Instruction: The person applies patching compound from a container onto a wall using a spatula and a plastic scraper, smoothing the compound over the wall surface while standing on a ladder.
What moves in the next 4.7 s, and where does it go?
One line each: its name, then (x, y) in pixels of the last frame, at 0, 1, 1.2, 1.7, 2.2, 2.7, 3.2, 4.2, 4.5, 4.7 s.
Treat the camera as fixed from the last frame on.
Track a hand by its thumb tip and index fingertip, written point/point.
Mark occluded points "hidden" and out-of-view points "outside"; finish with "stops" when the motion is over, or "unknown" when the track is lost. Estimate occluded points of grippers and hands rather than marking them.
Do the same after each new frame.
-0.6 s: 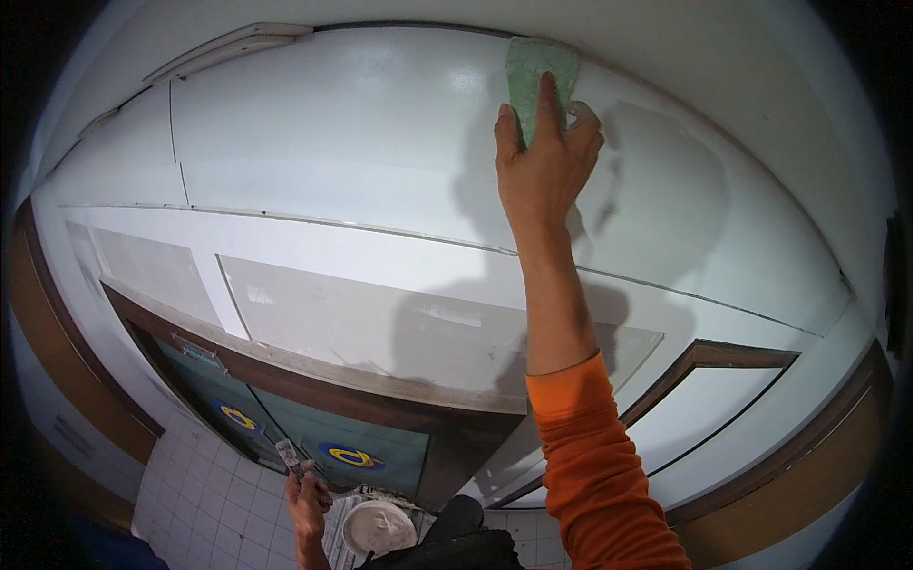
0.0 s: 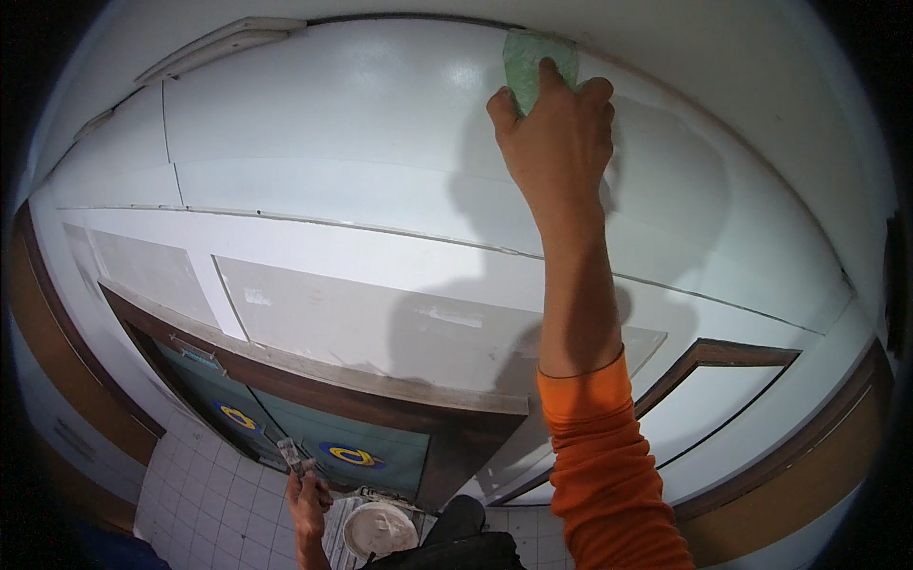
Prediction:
green plastic scraper: (539, 71) (559, 81) (540, 104) (511, 65) (652, 119) (566, 169) (459, 369) (434, 425) (449, 409) (447, 414)
metal putty spatula: (291, 457) (296, 454) (296, 455) (291, 458) (305, 451) (303, 451) (381, 426) (403, 435) (396, 431) (398, 427)
left hand: (310, 471)/(312, 463) (313, 472)/(317, 464) (312, 472)/(316, 464) (309, 476)/(312, 469) (320, 467)/(323, 458) (318, 467)/(324, 460) (367, 451)/(389, 451) (385, 454)/(391, 475) (377, 450)/(389, 469) (378, 445)/(394, 463)
right hand: (509, 97)/(551, 70) (526, 113)/(568, 86) (515, 137)/(549, 102) (530, 107)/(533, 73) (659, 156)/(664, 121) (598, 177)/(563, 146) (495, 370)/(454, 366) (461, 425)/(439, 433) (481, 409)/(442, 416) (481, 415)/(443, 420)

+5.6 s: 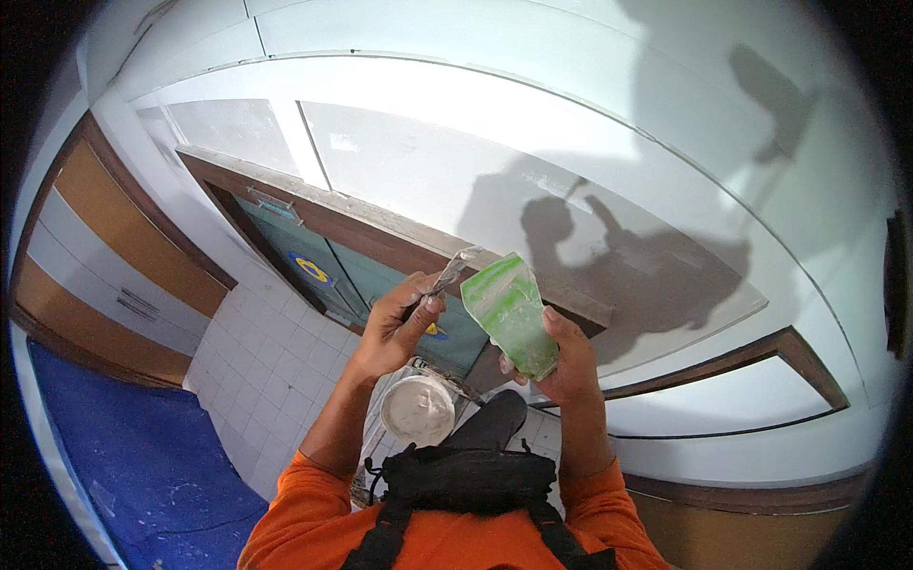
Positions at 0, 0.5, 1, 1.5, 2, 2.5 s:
green plastic scraper: (511, 313) (505, 326) (541, 296) (764, 7) outside outside
metal putty spatula: (442, 279) (446, 301) (441, 299) (422, 300) (424, 307) (428, 306)
left hand: (440, 306)/(451, 281) (444, 318)/(455, 286) (436, 316)/(445, 294) (422, 323)/(430, 307) (421, 328)/(431, 315) (421, 328)/(430, 321)
right hand: (554, 309)/(514, 310) (549, 316)/(512, 327) (590, 298)/(533, 283) (721, 18)/(767, 9) outside outside

